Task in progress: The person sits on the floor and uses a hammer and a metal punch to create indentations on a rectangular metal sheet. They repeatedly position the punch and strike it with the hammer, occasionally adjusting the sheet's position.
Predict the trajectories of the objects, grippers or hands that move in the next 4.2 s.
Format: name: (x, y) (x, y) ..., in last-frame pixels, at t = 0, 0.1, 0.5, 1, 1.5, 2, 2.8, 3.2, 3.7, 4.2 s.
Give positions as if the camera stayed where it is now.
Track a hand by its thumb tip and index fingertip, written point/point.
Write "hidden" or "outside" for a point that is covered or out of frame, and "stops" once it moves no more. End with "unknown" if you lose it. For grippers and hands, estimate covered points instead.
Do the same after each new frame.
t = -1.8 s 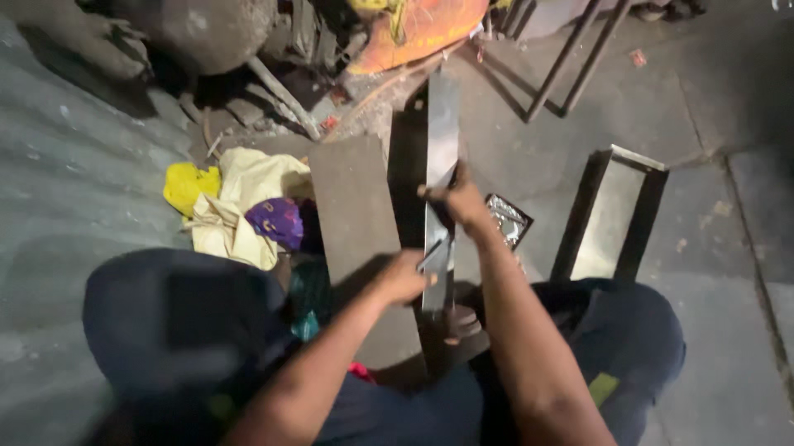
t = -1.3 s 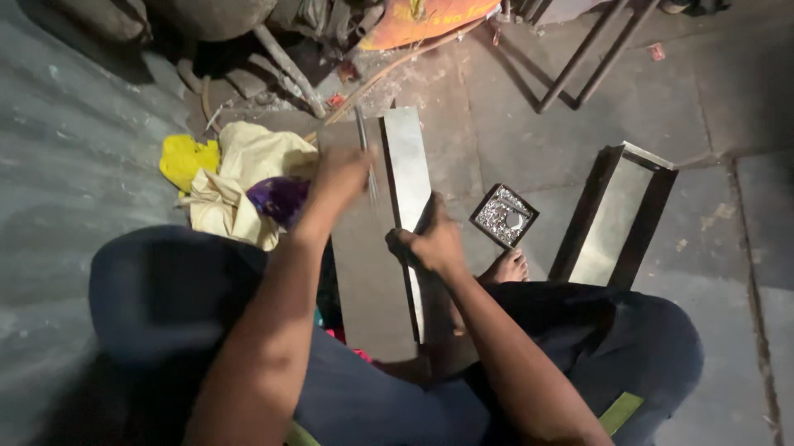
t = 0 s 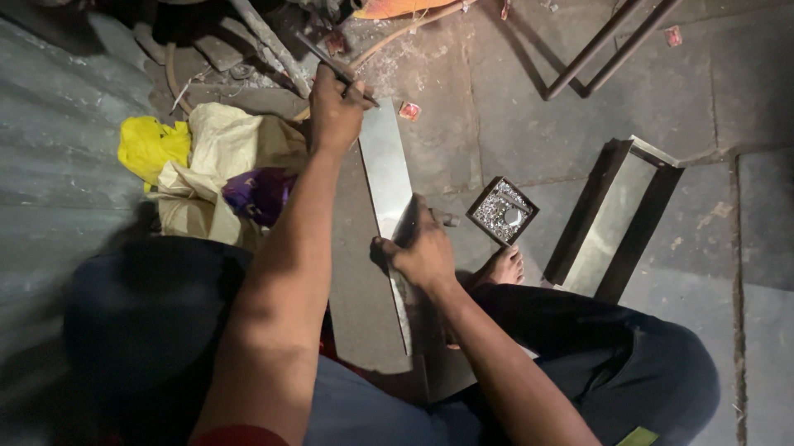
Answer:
thin metal punch: (337, 69) (338, 70) (339, 67) (364, 61) (361, 62) (386, 84) (385, 99) (376, 101) (367, 80) (396, 106)
wooden-handled ball-peen hammer: (442, 260) (442, 260) (442, 260) (451, 265) (504, 186) (466, 120) (471, 168) (519, 222) (523, 215) (506, 202)
left hand: (360, 82)/(351, 71) (359, 84)/(349, 74) (361, 79)/(351, 72) (375, 91)/(367, 66) (373, 86)/(362, 65) (377, 106)/(381, 70) (375, 121)/(379, 101) (387, 107)/(383, 113) (380, 87)/(370, 95) (391, 111)/(393, 104)
right hand: (377, 241)/(425, 191) (378, 241)/(423, 192) (377, 236)/(418, 189) (437, 276)/(444, 256) (496, 201)/(493, 193) (477, 181)/(493, 121) (480, 204)/(495, 151) (526, 203)/(515, 212) (531, 196)/(518, 195) (508, 232)/(520, 186)

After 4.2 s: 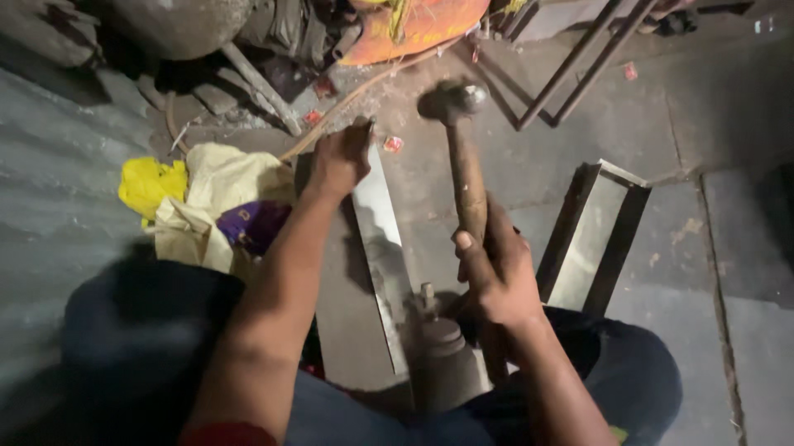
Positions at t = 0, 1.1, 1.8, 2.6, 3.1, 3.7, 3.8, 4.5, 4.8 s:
rectangular sheet-metal tray: (382, 251) (382, 251) (382, 251) (385, 220) (382, 244) (392, 224) (400, 220) (404, 214) (408, 214)
thin metal punch: (370, 131) (323, 116) (327, 117) (331, 117) (322, 128) (371, 120) (385, 116) (373, 115) (372, 112)
wooden-handled ball-peen hammer: (471, 211) (428, 247) (429, 259) hidden hidden hidden hidden hidden hidden
left hand: (366, 136)/(367, 130) (339, 121)/(333, 131) (355, 129)/(347, 136) (344, 131)/(349, 124) (343, 146)/(343, 146) (384, 138)/(387, 132) (398, 141)/(410, 131) (391, 133)/(397, 123) (387, 136)/(394, 127)
right hand: (462, 231)/(473, 191) (440, 235)/(443, 235) (481, 227)/(486, 234) (370, 149)/(371, 139) (364, 161)/(378, 137) (373, 188)/(422, 131) (384, 188)/(430, 129) stops

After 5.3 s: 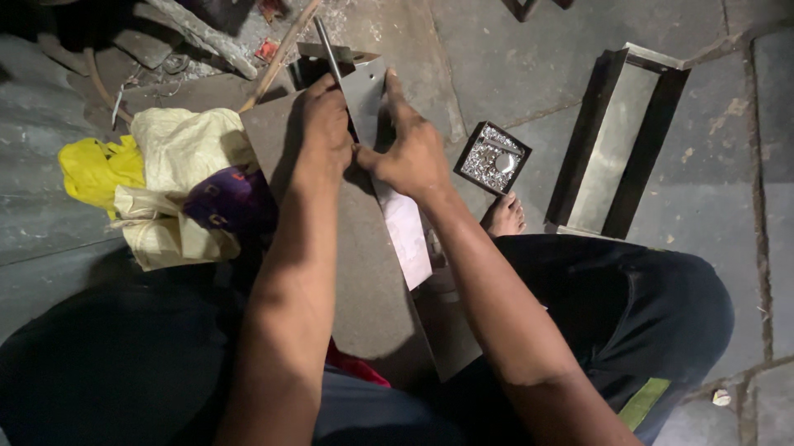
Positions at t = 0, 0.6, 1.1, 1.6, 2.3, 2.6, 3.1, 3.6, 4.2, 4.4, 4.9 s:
rectangular sheet-metal tray: (393, 186) (392, 185) (390, 186) (401, 202) (382, 230) (371, 227) (357, 234) (366, 241) (367, 245) (368, 240) (365, 250)
thin metal punch: (330, 58) (328, 54) (311, 60) (326, 61) (247, 91) (297, 109) (278, 131) (289, 133) (287, 136) (286, 134) (281, 140)
wooden-handled ball-peen hammer: hidden hidden hidden hidden hidden hidden (427, 205) (427, 167) (411, 181) (424, 162) (422, 179)
left hand: (354, 83)/(358, 67) (357, 81)/(362, 67) (328, 73)/(354, 65) (349, 72)/(364, 74) (274, 90)/(279, 90) (325, 135)/(296, 136) (323, 148)/(282, 164) (327, 153)/(284, 151) (329, 155)/(276, 154) (330, 157)/(275, 160) (324, 157)/(263, 149)
right hand: (362, 152)/(395, 69) (359, 152)/(395, 66) (360, 154)/(395, 68) (357, 156)/(382, 77) (336, 169)/(337, 88) (333, 170)/(334, 97) (427, 217)/(432, 211) (431, 200)/(425, 197) (402, 213)/(408, 208) (396, 218)/(404, 210) (421, 208)/(427, 213)

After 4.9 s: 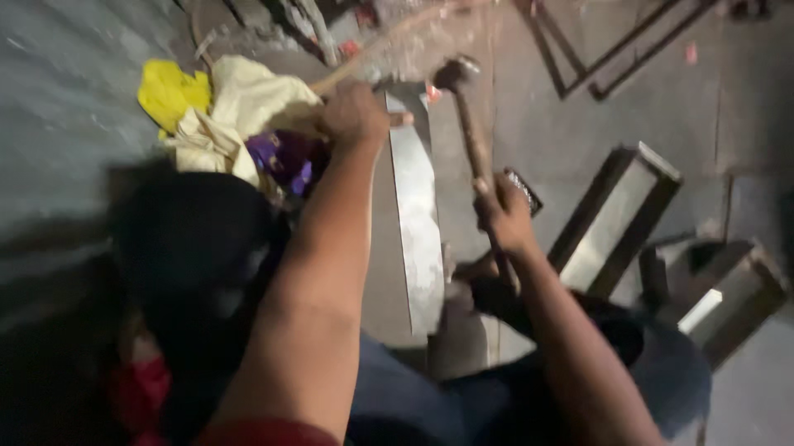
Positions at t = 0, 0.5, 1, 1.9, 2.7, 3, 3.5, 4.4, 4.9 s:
rectangular sheet-metal tray: (417, 207) (415, 188) (470, 172) (383, 107) (322, 166) (337, 161) (319, 132) (440, 338) (632, 309)
thin metal punch: (381, 84) (384, 74) (368, 70) outside (333, 138) (343, 126) (324, 98) (318, 362) hidden
wooden-handled ball-peen hammer: (481, 167) (468, 209) (468, 221) (469, 241) stops
left hand: (412, 113)/(360, 87) (405, 104)/(368, 98) (386, 82)/(368, 96) (341, 15)/outside (361, 147)/(291, 107) (369, 143)/(309, 120) (356, 114)/(303, 119) (378, 379)/(142, 308) (132, 283)/(109, 293)
right hand: (483, 186)/(482, 194) (449, 186)/(470, 170) (458, 183)/(510, 141) (549, 98)/(521, 63) (478, 136)/(476, 125) (451, 148)/(451, 137) (446, 159)/(448, 151) (392, 321)/(384, 272) (698, 313)/(690, 269)

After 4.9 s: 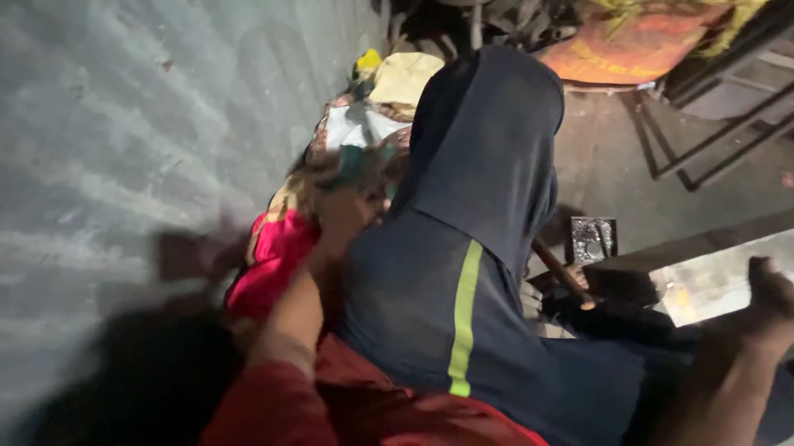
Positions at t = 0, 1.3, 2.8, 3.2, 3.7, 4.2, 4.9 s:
rectangular sheet-metal tray: (701, 273) (777, 216) (488, 147) stops
thin metal punch: hidden hidden (493, 132) (492, 133) (493, 132) (484, 62) (487, 57)
wooden-handled ball-peen hammer: (555, 266) (555, 266) (555, 266) (555, 266) (552, 243) (547, 260) (628, 193)
left hand: (340, 159)/(320, 163) (303, 151)/(284, 160) (496, 154)/(478, 140) (493, 154)/(474, 130) (499, 152)/(475, 128) (491, 61)/(500, 60) (499, 66)/(491, 50)
right hand: (757, 268)/(752, 242) (689, 244)/(696, 233) (469, 205)/(483, 206) (485, 184)/(491, 190) (537, 212)/(559, 212) (545, 258)/(577, 263) (606, 200)/(607, 198)

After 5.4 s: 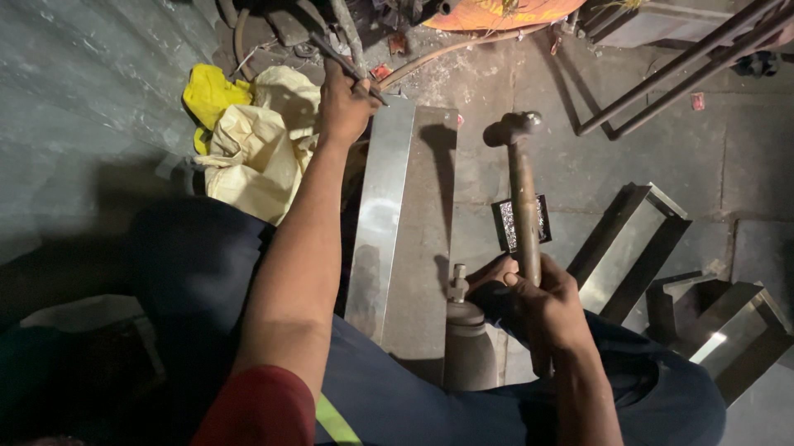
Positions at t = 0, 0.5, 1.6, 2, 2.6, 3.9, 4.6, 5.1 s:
rectangular sheet-metal tray: (380, 217) (380, 217) (380, 217) (380, 217) (380, 217) (380, 217) (380, 217) (364, 181)
thin metal punch: (350, 69) (371, 65) (381, 81) (374, 85) (372, 74) (378, 66) (339, 98) (351, 136)
wooden-handled ball-peen hammer: (527, 229) (500, 216) (482, 130) (498, 142) (504, 205) (464, 236) stops
left hand: (366, 83)/(350, 62) (377, 86)/(365, 54) (377, 102)/(380, 81) (380, 103)/(383, 76) (374, 96)/(372, 83) (403, 72)/(392, 78) (357, 122)/(347, 141) (375, 156)/(351, 161)
right hand: (508, 277)/(512, 260) (493, 263)/(498, 244) (475, 215)/(498, 181) (491, 222)/(498, 198) (493, 231)/(494, 231) (524, 212)/(523, 215) (523, 214)/(524, 210) (531, 220)/(530, 220)

